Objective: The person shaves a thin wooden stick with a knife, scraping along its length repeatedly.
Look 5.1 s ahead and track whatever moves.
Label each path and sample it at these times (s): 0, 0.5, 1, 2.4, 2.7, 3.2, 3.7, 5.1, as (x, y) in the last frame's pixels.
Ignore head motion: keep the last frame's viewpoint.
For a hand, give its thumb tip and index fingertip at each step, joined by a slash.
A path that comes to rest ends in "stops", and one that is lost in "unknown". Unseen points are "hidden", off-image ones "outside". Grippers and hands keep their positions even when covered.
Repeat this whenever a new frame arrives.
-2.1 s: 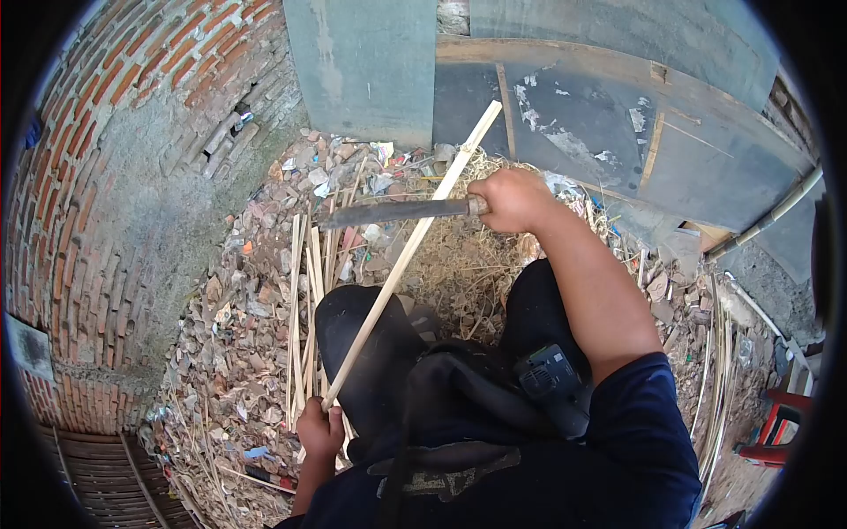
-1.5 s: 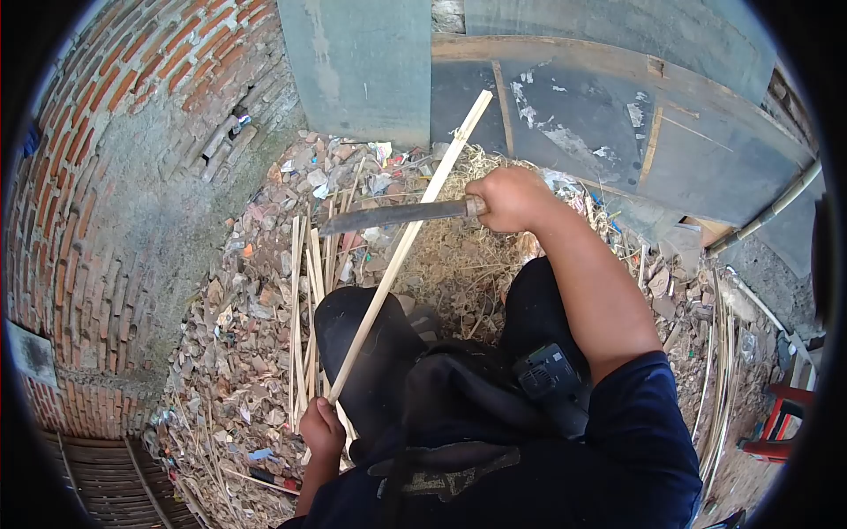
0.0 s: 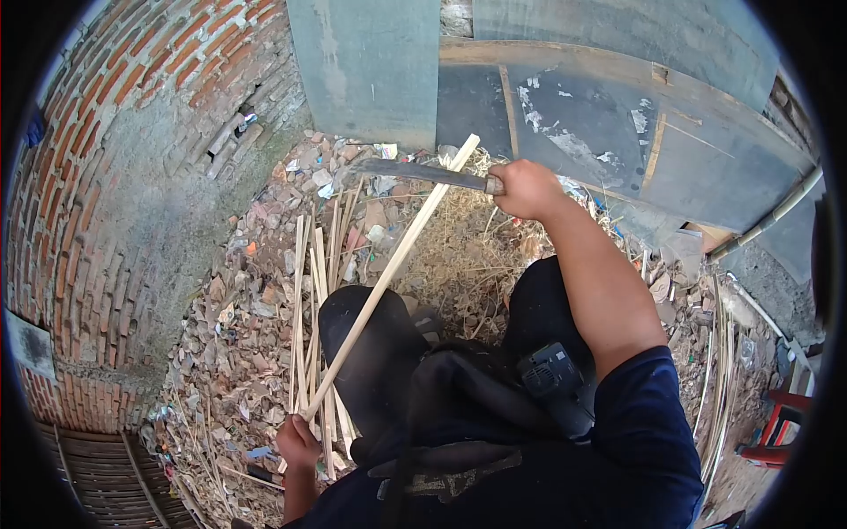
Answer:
thin pale wooden stick: (388, 275) (372, 287) (373, 287) (412, 246) (412, 248) (412, 250) (412, 245) (401, 240)
long knife with wooden handle: (437, 175) (448, 167) (458, 155) (414, 217) (429, 182) (448, 163) (459, 151) (399, 227)
left hand: (297, 416)/(303, 428) (285, 420)/(292, 432) (284, 418)/(291, 431) (329, 387)/(335, 401) (331, 385)/(334, 399) (332, 385)/(333, 399) (326, 381)/(333, 397) (326, 381)/(334, 401)
right hand: (505, 199)/(499, 187) (512, 193)/(503, 180) (515, 186)/(508, 172) (485, 229)/(478, 219) (496, 212)/(488, 200) (502, 201)/(497, 188) (508, 192)/(500, 174) (476, 232)/(467, 225)

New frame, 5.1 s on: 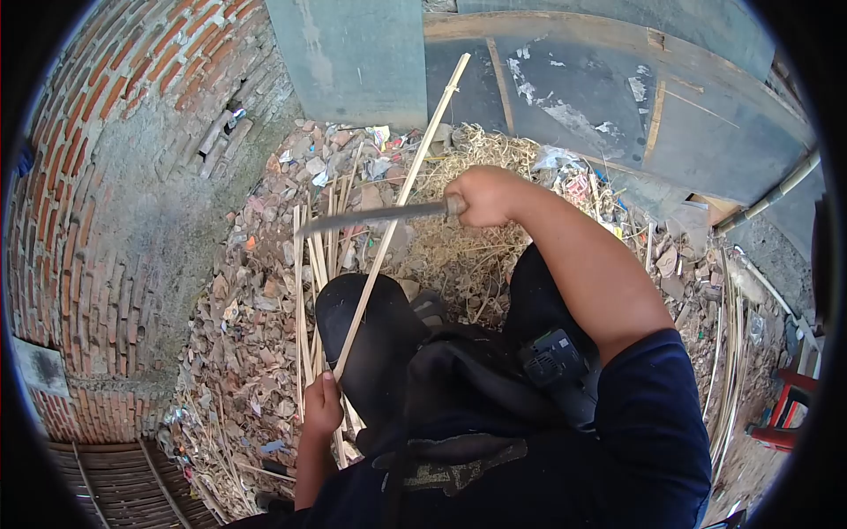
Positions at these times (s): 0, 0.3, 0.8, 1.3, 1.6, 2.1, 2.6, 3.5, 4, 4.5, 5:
thin pale wooden stick: (393, 225) (397, 224) (386, 225) (389, 225) (389, 230) (399, 238) (394, 231) (401, 239) (406, 230) stops
long knife with wooden handle: (386, 213) (396, 191) (391, 186) (389, 197) (424, 137) (402, 170) (394, 187) (447, 128) (394, 195) (397, 197) (391, 215)
left hand: (326, 374)/(335, 394) (327, 375)/(336, 392) (336, 374)/(332, 390) (341, 374)/(332, 386) (342, 374)/(333, 383) (343, 374)/(331, 385) (343, 372)/(333, 385) (353, 374)/(333, 380) stops
right hand: (468, 213)/(458, 205) (473, 202)/(464, 190) (471, 204)/(461, 191) (468, 213)/(458, 200) (479, 180)/(473, 167) (468, 196)/(460, 185) (466, 206)/(462, 195) (489, 176)/(487, 163) (470, 204)/(465, 191) (481, 196)/(476, 182) (474, 213)/(466, 199)

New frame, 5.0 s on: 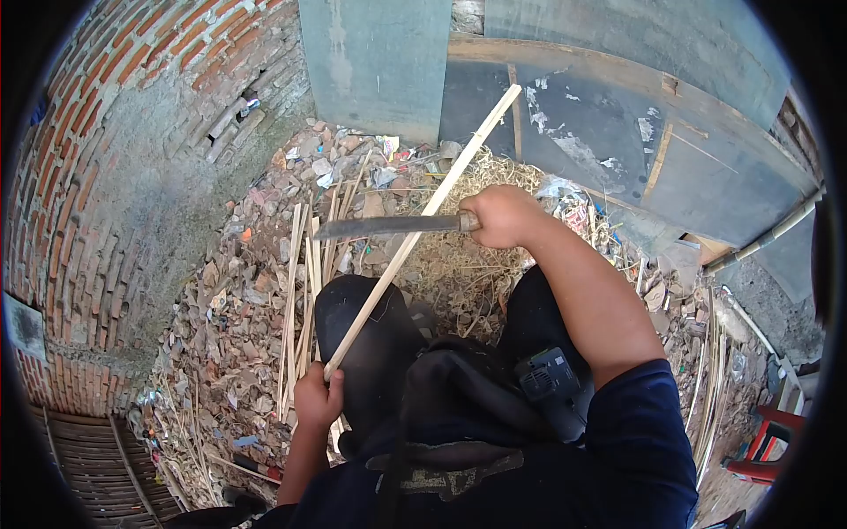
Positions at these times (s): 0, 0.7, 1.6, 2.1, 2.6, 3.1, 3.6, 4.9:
thin pale wooden stick: (414, 234) (422, 229) (396, 222) (393, 230) (397, 235) (408, 238) (411, 237) (411, 245)
long knife with wooden handle: (402, 224) (415, 192) (408, 196) (410, 184) (425, 166) (410, 213) (396, 248) (442, 163)
right hand: (482, 230)/(476, 217) (491, 213)/(487, 200) (474, 222)/(472, 210) (469, 225)/(467, 217) (482, 211)/(475, 200) (478, 232)/(472, 224) (472, 248)/(464, 235) (500, 205)/(497, 194)

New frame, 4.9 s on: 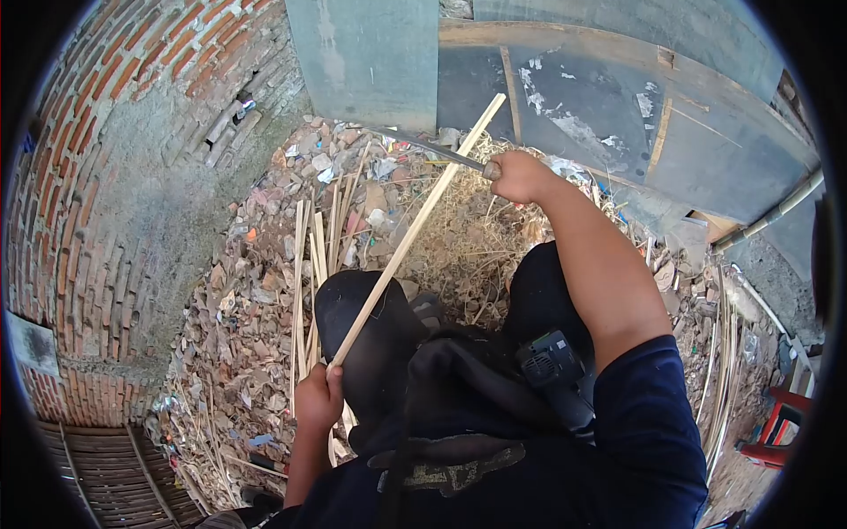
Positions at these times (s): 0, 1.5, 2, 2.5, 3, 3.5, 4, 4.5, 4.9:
thin pale wooden stick: (412, 234) (381, 213) (395, 228) (406, 234) (411, 233) (414, 228) (402, 222) stops
long knife with wooden handle: (437, 149) (402, 203) (407, 195) (399, 205) (392, 230) (392, 227) (391, 213) (387, 235) (389, 230)
left hand: (339, 367)/(327, 382) (346, 371)/(341, 374) (340, 371)/(332, 375) (343, 370)/(339, 377) (342, 367)/(335, 372) stops
right hand: (498, 188)/(496, 177) (479, 211)/(473, 196) (481, 208)/(473, 195) (483, 214)/(468, 201) (475, 226)/(463, 214) stops

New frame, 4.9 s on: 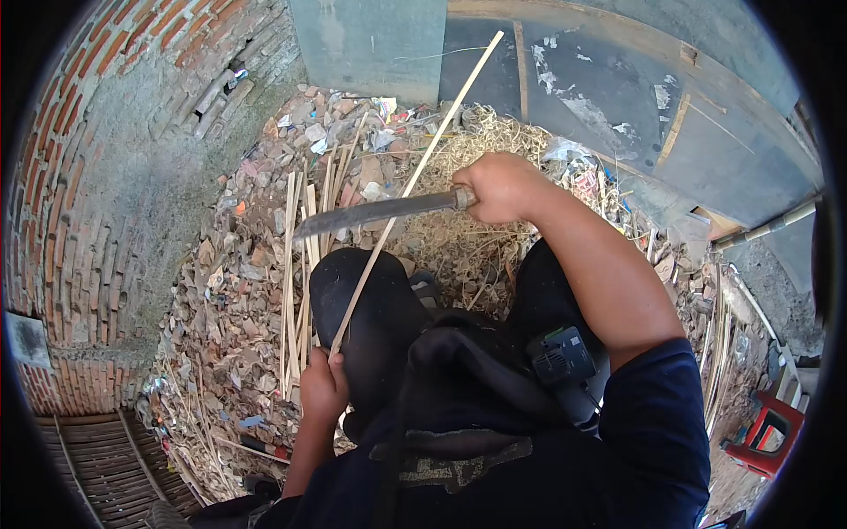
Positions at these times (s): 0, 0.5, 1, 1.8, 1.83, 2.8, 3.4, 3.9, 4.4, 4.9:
thin pale wooden stick: (404, 198) (347, 168) (389, 135) (414, 128) (417, 129) (410, 133) (419, 148) (393, 181) (401, 219) (403, 216)
long knife with wooden handle: (390, 208) (418, 122) (370, 187) (371, 184) (368, 191) (411, 116) (375, 195) (389, 181) (383, 207) (385, 207)
left hand: (337, 354)/(329, 358) (323, 336)/(327, 352) (378, 284)/(358, 293) (403, 279)/(369, 282) (405, 279)/(370, 281) (375, 304)/(343, 306) (379, 322)/(349, 323) (328, 354)/(326, 371) (334, 373)/(329, 382) (337, 369)/(332, 380)
right hand: (481, 202)/(475, 192) (503, 161)/(494, 135) (480, 195)/(466, 170) (471, 199)/(461, 179) (469, 203)/(459, 183) (492, 163)/(485, 149) (472, 201)/(463, 185) (483, 194)/(474, 176) (471, 218)/(457, 196) (476, 212)/(466, 199)

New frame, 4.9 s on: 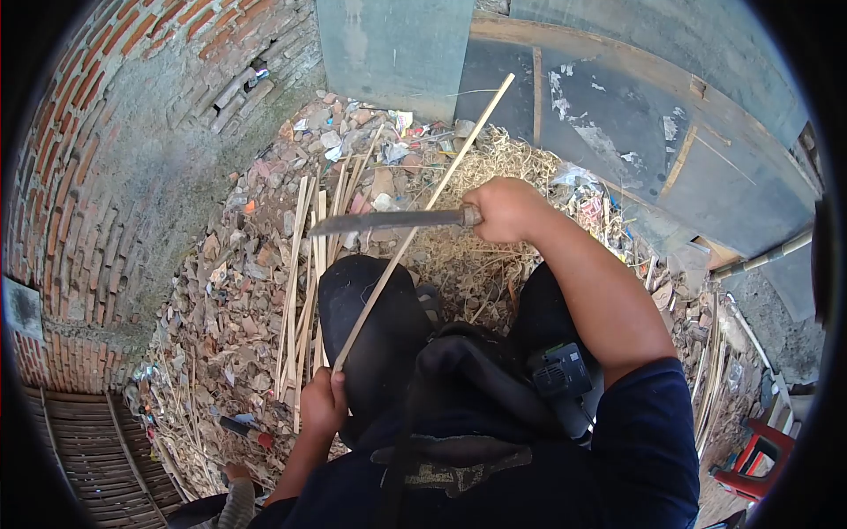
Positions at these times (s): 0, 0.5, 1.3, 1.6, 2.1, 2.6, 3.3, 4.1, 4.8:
thin pale wooden stick: (416, 229) (414, 232) (420, 227) (423, 227) (409, 246) (416, 248) (408, 237) (413, 229) (410, 226)
long knife with wooden handle: (401, 218) (436, 165) (424, 182) (453, 144) (450, 160) (468, 156) (481, 111) (429, 177) (418, 182)
left hand: (340, 371)/(333, 382) (340, 370)/(332, 381) (339, 371)/(330, 380) (335, 372)/(327, 381) (314, 386)/(309, 392) (311, 384)/(305, 389) (314, 385)/(310, 398) (328, 376)/(324, 389) (329, 372)/(325, 386)
right hand: (487, 229)/(478, 217) (506, 204)/(498, 194) (507, 203)/(500, 190) (521, 183)/(516, 170) (523, 192)/(518, 181) (543, 189)/(533, 173) (529, 170)/(530, 152) (501, 209)/(495, 203) (496, 207)/(492, 196)

